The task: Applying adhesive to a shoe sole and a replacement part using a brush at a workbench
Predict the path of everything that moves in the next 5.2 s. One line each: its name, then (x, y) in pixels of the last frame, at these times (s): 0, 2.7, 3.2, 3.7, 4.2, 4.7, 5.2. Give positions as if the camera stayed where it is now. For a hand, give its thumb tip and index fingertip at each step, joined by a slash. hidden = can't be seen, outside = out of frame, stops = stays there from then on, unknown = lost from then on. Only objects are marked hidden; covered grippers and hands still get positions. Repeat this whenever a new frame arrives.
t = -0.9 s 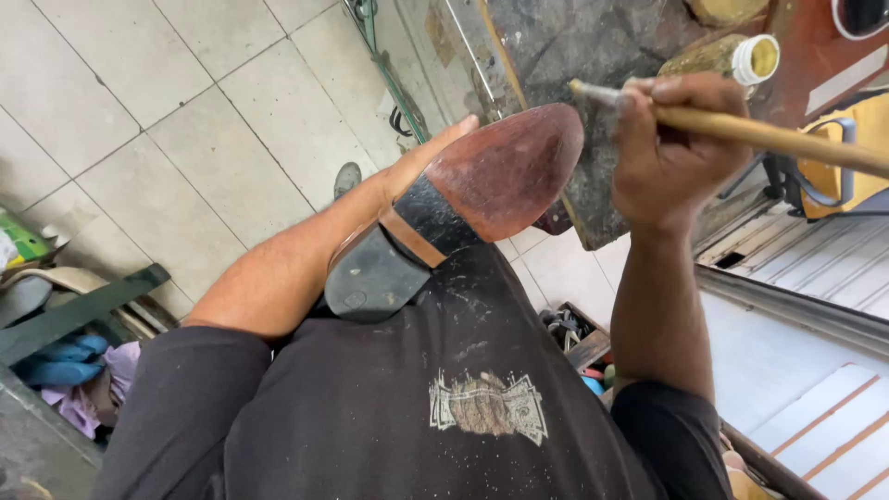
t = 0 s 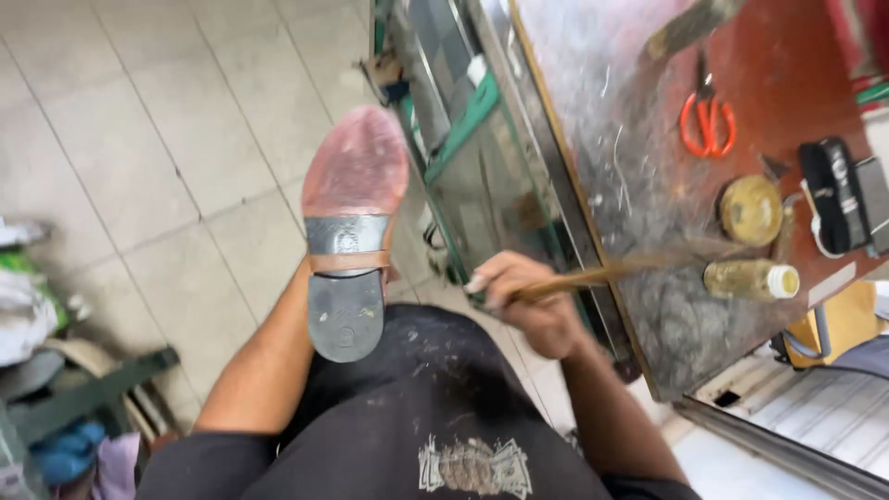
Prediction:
long wooden-handled glue brush: (597, 275) outside outside outside outside outside outside
right hand: (495, 306)/(493, 309) outside (415, 21)/outside (477, 33)/(483, 16) outside outside outside

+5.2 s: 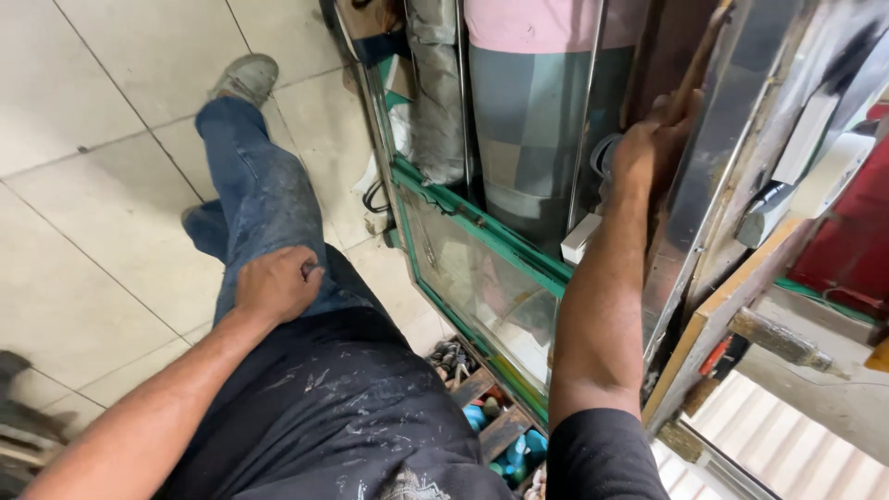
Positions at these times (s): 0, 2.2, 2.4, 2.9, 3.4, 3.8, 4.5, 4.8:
brown boot with reddish sole and black heel: hidden hidden (646, 404) outside outside outside outside outside
long wooden-handled glue brush: (697, 67) outside outside outside (741, 492) (742, 487) outside (710, 473)
right hand: (659, 102)/(683, 97) outside outside outside (710, 482)/(714, 482) (714, 480)/(719, 484) (738, 488)/(737, 492) (715, 463)/(704, 461)

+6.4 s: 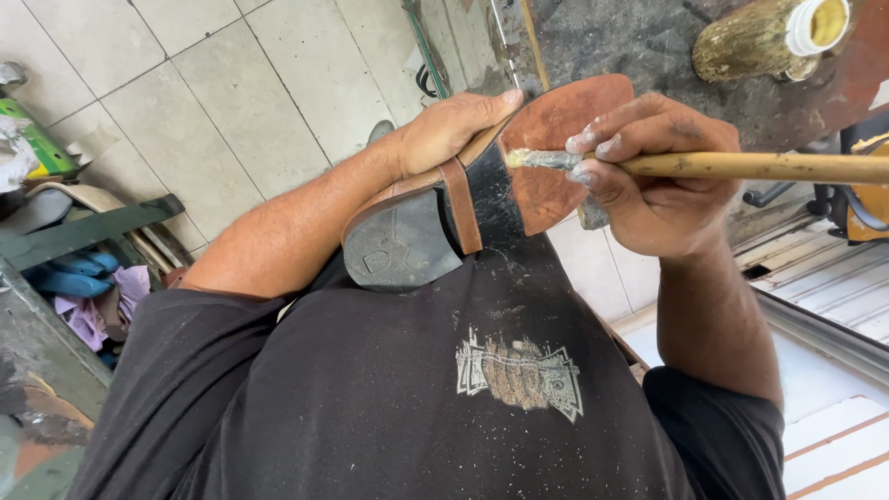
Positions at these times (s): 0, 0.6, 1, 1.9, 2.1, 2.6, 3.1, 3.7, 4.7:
long wooden-handled glue brush: (729, 165) (728, 253) (730, 155) (714, 114) (710, 111) (703, 115) (717, 194) (725, 260) (749, 64)
left hand: (517, 94)/(535, 141) (519, 90)/(534, 146) (518, 96)/(531, 147) (514, 100)/(502, 153) (518, 100)/(494, 148) (516, 97)/(522, 150) (517, 94)/(519, 148) (517, 98)/(527, 148) (515, 98)/(529, 145)
right hand: (577, 162)/(607, 158) (589, 235)/(617, 234) (580, 164)/(619, 157) (569, 127)/(612, 114) (564, 123)/(603, 113) (562, 141)/(609, 117) (575, 217)/(615, 211) (618, 236)/(642, 239) (595, 64)/(634, 57)

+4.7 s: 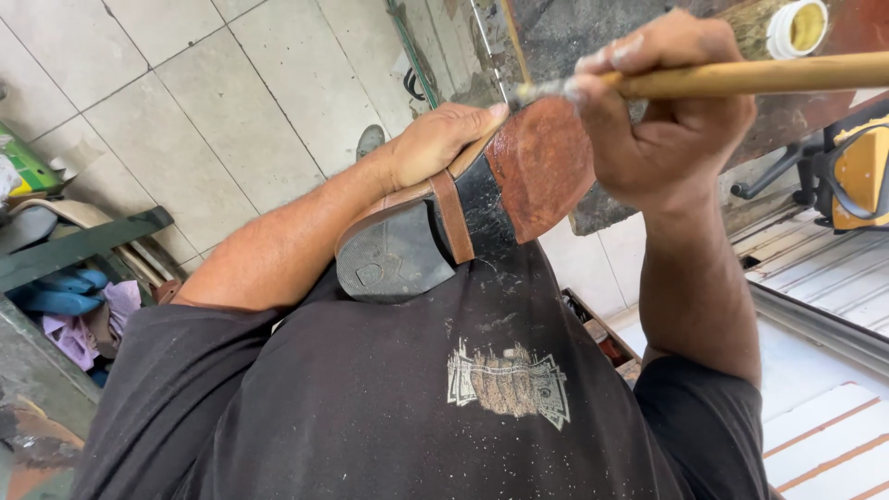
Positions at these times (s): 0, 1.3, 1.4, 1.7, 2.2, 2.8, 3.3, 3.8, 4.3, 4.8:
brown boot with reddish sole and black heel: (481, 194) (479, 192) (476, 190) (478, 187) (478, 193) (473, 196) (466, 192) (466, 189) (464, 189) (463, 179)
long wooden-handled glue brush: (729, 78) (718, 252) (718, 280) (726, 279) (720, 150) outside outside outside outside outside
left hand: (502, 108)/(517, 153) (501, 110)/(497, 164) (500, 108)/(505, 162) (499, 110)/(483, 163) (500, 111)/(496, 163) (500, 105)/(475, 158) (497, 97)/(502, 152) (495, 98)/(502, 147) (495, 105)/(500, 157) (493, 89)/(504, 132)
right hand: (579, 79)/(617, 71) (598, 239)/(621, 237) (582, 258)/(596, 261) (601, 249)/(624, 259) (584, 136)/(622, 133) outside outside (846, 11)/(840, 19) outside outside

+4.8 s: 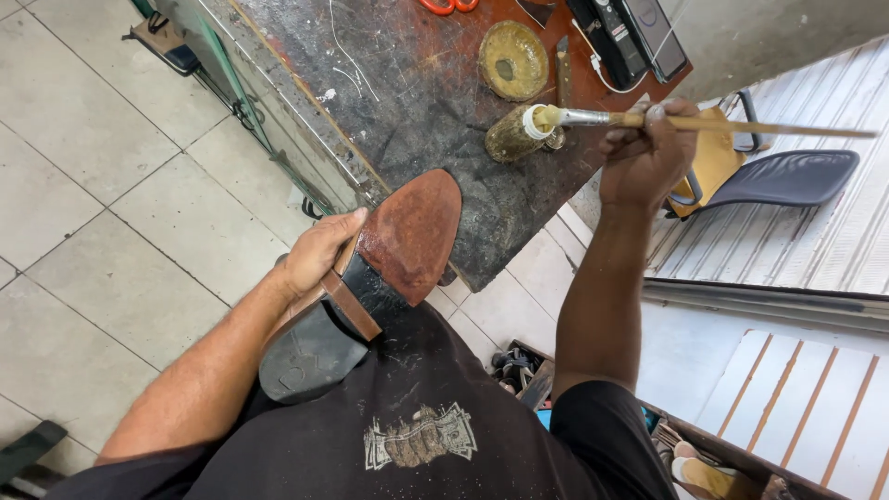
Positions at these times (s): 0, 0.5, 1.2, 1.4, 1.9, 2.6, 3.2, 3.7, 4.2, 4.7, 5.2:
long wooden-handled glue brush: (688, 122) (642, 159) (576, 212) (571, 223) (544, 249) (548, 205) (571, 204) (560, 233) (528, 207) (531, 211) (574, 232)
left hand: (367, 210)/(388, 237) (369, 214)/(389, 239) (371, 223)/(384, 246) (372, 223)/(384, 246) (371, 225)/(385, 246) (370, 224)/(383, 246) (367, 222)/(379, 251) (372, 221)/(379, 247) (371, 222)/(381, 247) (368, 221)/(374, 253) (366, 221)/(374, 253)
right hand: (652, 114)/(663, 110) (664, 184)/(657, 169) (495, 188)/(514, 197) (492, 192)/(508, 204) (460, 213)/(486, 225) (483, 183)/(499, 189) (505, 188)/(520, 191) (475, 203)/(498, 212) (451, 203)/(466, 206) (452, 200)/(469, 207) (512, 205)/(522, 212)

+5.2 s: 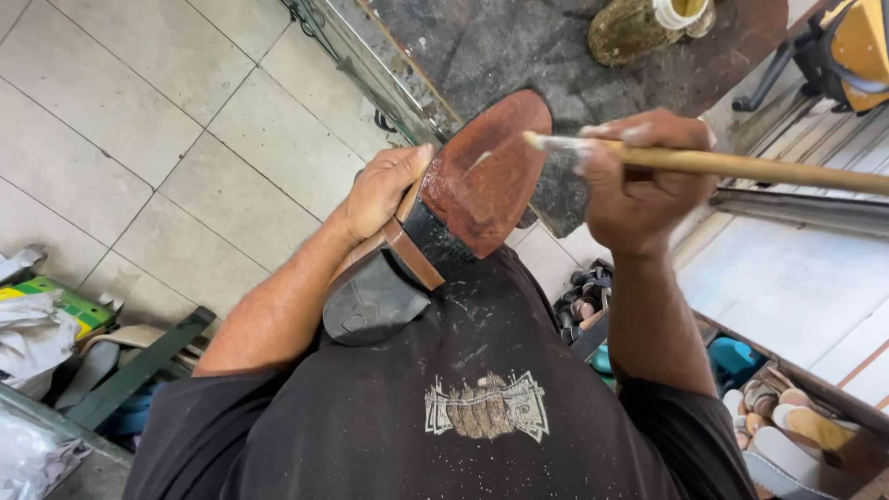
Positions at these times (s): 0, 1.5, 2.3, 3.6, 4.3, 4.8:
long wooden-handled glue brush: (715, 162) (662, 102) (643, 147) (613, 206) (607, 179) (758, 213)
left hand: (430, 150)/(441, 188) (431, 148)/(441, 188) (430, 150)/(453, 184) (431, 150)/(443, 190) (432, 151)/(412, 194) (427, 149)/(429, 192)
right hand: (621, 124)/(636, 135) (558, 123)/(573, 125) (529, 161)/(542, 177) (484, 196)/(502, 203) (495, 205)/(513, 191) (633, 79)/(654, 105)

